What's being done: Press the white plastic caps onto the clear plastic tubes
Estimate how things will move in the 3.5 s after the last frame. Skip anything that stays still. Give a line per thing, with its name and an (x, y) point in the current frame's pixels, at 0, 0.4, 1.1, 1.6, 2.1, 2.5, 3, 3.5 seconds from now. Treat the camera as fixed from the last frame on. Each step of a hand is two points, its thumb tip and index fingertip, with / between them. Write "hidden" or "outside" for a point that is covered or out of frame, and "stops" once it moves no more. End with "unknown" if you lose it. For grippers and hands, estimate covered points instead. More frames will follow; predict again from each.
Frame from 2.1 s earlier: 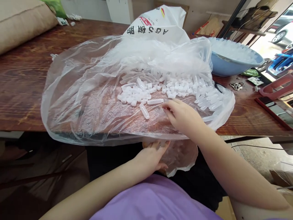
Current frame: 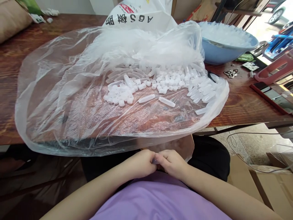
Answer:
clear plastic tube: (167, 102) (167, 102) (167, 102) (163, 112) (158, 129) (160, 144) (157, 148) (160, 157)
white plastic cap: hidden hidden hidden (177, 84) (173, 131) (169, 145) (167, 149) (171, 159)
left hand: (155, 167)/(157, 171) (157, 164)/(160, 167) (174, 162)/(178, 160) (169, 109)/(171, 110) (156, 123)/(156, 127) (157, 147)/(162, 139) (158, 152)/(161, 147) (162, 159)/(162, 156)
right hand: (155, 156)/(160, 165) (152, 155)/(157, 159) (185, 104)/(180, 105) (178, 89)/(175, 86) (175, 138)/(172, 131) (170, 139)/(167, 150) (166, 158)/(164, 151) (166, 162)/(173, 167)

